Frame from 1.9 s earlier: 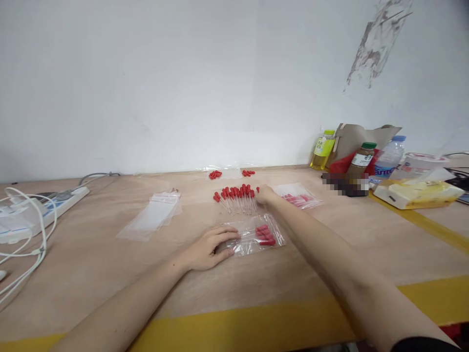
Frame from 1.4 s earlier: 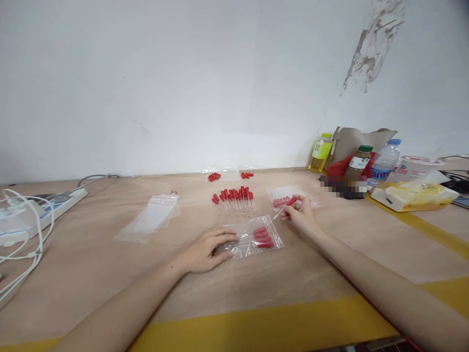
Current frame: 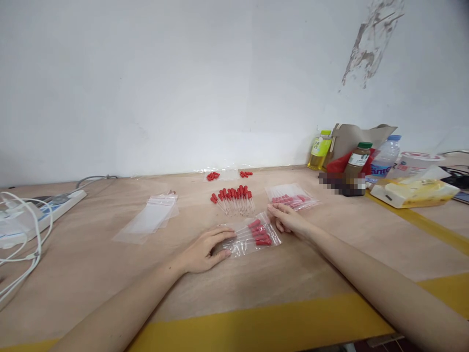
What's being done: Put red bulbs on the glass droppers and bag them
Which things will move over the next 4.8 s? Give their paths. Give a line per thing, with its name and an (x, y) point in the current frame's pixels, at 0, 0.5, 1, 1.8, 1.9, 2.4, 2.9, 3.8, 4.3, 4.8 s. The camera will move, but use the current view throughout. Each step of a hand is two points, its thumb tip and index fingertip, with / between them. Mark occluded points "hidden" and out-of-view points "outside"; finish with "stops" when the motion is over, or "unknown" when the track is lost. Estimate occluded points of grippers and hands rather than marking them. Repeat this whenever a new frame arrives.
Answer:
clear zip bag of droppers: (250, 235) (275, 201) (275, 199) (275, 197) (275, 197) hidden hidden hidden hidden hidden
clear zip bag: (151, 215) (151, 215) (155, 211) (212, 214) (232, 237) (237, 233) (248, 235) (251, 236) stops
glass dropper with red bulb: hidden hidden hidden hidden (251, 201) (253, 193) (263, 198) (287, 209) stops
left hand: (230, 252)/(240, 235) (203, 216)/(200, 206) (166, 215)/(159, 220) (209, 224)/(218, 215) (238, 255)/(242, 234) (222, 249)/(230, 234) (232, 254)/(240, 238) (232, 251)/(238, 233) stops
right hand: (266, 211)/(265, 216) (289, 196)/(285, 198) unknown

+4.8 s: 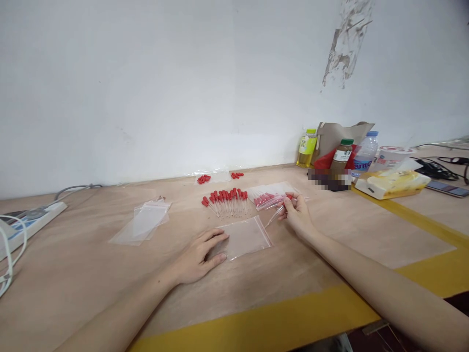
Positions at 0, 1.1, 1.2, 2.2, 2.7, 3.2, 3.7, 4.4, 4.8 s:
glass dropper with red bulb: (280, 208) (280, 209) (279, 209) (281, 210) (279, 213) (265, 226) (263, 228) (249, 238) (248, 240)
left hand: (224, 255)/(230, 236) (225, 250)/(231, 238) (228, 246)/(232, 240) (274, 242)/(263, 216) (274, 242)/(266, 217) (274, 236)/(265, 209) (252, 216)/(254, 215) (229, 253)/(234, 244) (227, 251)/(235, 246)
right hand: (284, 198)/(286, 195) (284, 198)/(287, 196) (284, 198)/(287, 196) (286, 199)/(289, 196) (282, 203)/(286, 200) (272, 225)/(272, 220) (268, 229)/(270, 222) (266, 223)/(268, 227) (247, 199)/(247, 198)

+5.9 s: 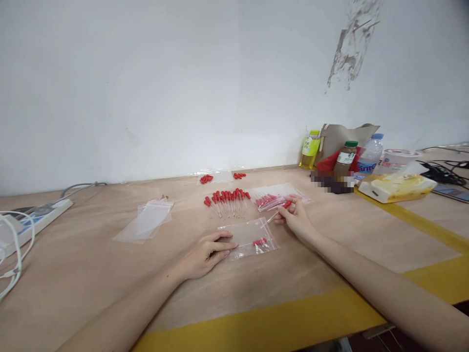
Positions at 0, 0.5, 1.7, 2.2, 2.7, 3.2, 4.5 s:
glass dropper with red bulb: (279, 211) (254, 235) hidden hidden hidden hidden hidden
glass dropper with red bulb: hidden (246, 202) (259, 194) (288, 207) (277, 218) (254, 231) (242, 235)
left hand: (227, 252)/(239, 246) (228, 251)/(236, 232) (227, 252)/(238, 243) (227, 251)/(238, 243) (227, 251)/(236, 238) (228, 252)/(236, 235) (226, 255)/(236, 243)
right hand: (278, 207)/(285, 201) (267, 234)/(262, 232) (256, 193)/(256, 193) (289, 199)/(293, 196) (281, 209)/(283, 210) (262, 229)/(262, 227) (248, 195)/(250, 188)

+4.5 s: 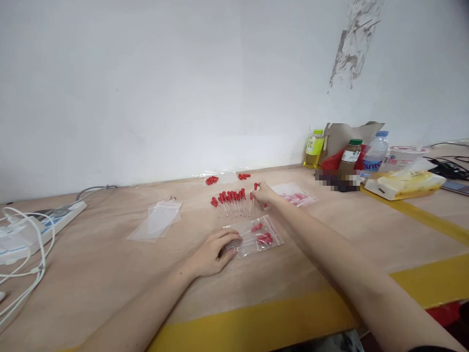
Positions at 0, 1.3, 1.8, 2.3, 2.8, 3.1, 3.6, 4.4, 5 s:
glass dropper with red bulb: (254, 197) (254, 229) hidden hidden hidden hidden hidden hidden hidden
glass dropper with red bulb: hidden hidden (248, 202) (248, 202) (249, 195) (283, 184) (295, 210) (260, 227) hidden
left hand: (235, 251)/(244, 240) (236, 249)/(244, 235) (236, 249)/(246, 237) (237, 249)/(246, 237) (236, 249)/(245, 237) (236, 250)/(245, 238) (237, 250)/(246, 238) (237, 249)/(244, 230) (236, 249)/(245, 236)
right hand: (254, 194)/(255, 188) (271, 226)/(265, 223) (271, 227)/(268, 232) (252, 198)/(254, 190) (242, 188)/(245, 186) (277, 183)/(275, 184) (294, 206)/(300, 198) (268, 227)/(267, 224) (271, 209)/(272, 216)

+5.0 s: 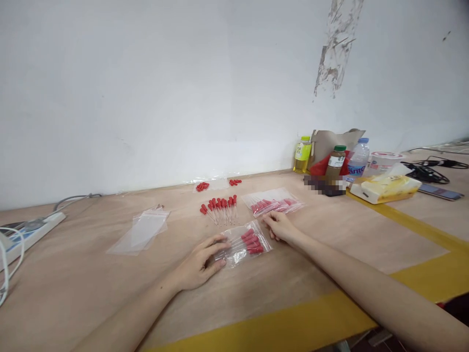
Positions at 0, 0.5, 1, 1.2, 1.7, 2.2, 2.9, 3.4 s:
clear zip bag: (243, 243) (251, 240) (259, 199) (260, 203) stops
clear zip bag: (146, 231) (146, 231) (146, 231) (146, 231) (147, 225) (150, 224) (233, 251) (234, 253)
glass dropper with red bulb: hidden hidden hidden (235, 205) (235, 205) (235, 205) (274, 218) (273, 221)
left hand: (223, 261)/(233, 246) (221, 254)/(225, 230) (219, 252)/(225, 241) (219, 253)/(226, 241) (160, 225)/(153, 224) (148, 235)/(147, 241) (235, 261)/(236, 259) (227, 267)/(233, 249)
right hand: (260, 217)/(261, 224) (259, 224)/(259, 227) (264, 195)/(264, 194) (256, 206)/(261, 201) (240, 199)/(241, 197) (235, 198)/(235, 194) (279, 210)/(285, 205) (274, 214)/(280, 210)

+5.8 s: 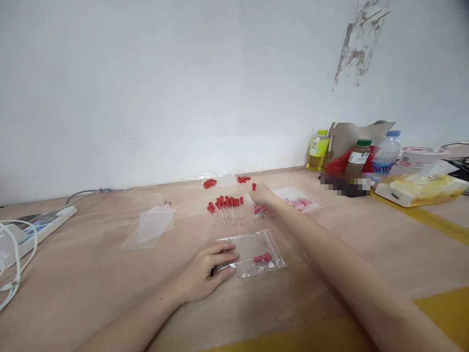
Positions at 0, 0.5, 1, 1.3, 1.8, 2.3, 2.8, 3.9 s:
glass dropper with red bulb: (254, 197) (291, 219) (270, 241) (254, 249) (253, 253) stops
glass dropper with red bulb: (242, 207) (242, 207) (242, 207) (242, 207) (242, 207) (247, 194) (288, 218) (250, 248)
right hand: (249, 191)/(249, 185) (292, 216)/(298, 203) (279, 241)/(277, 240) (270, 250)/(262, 241) (252, 205)/(251, 204) (241, 190)/(242, 193) (289, 210)/(295, 202) (267, 243)/(266, 247)

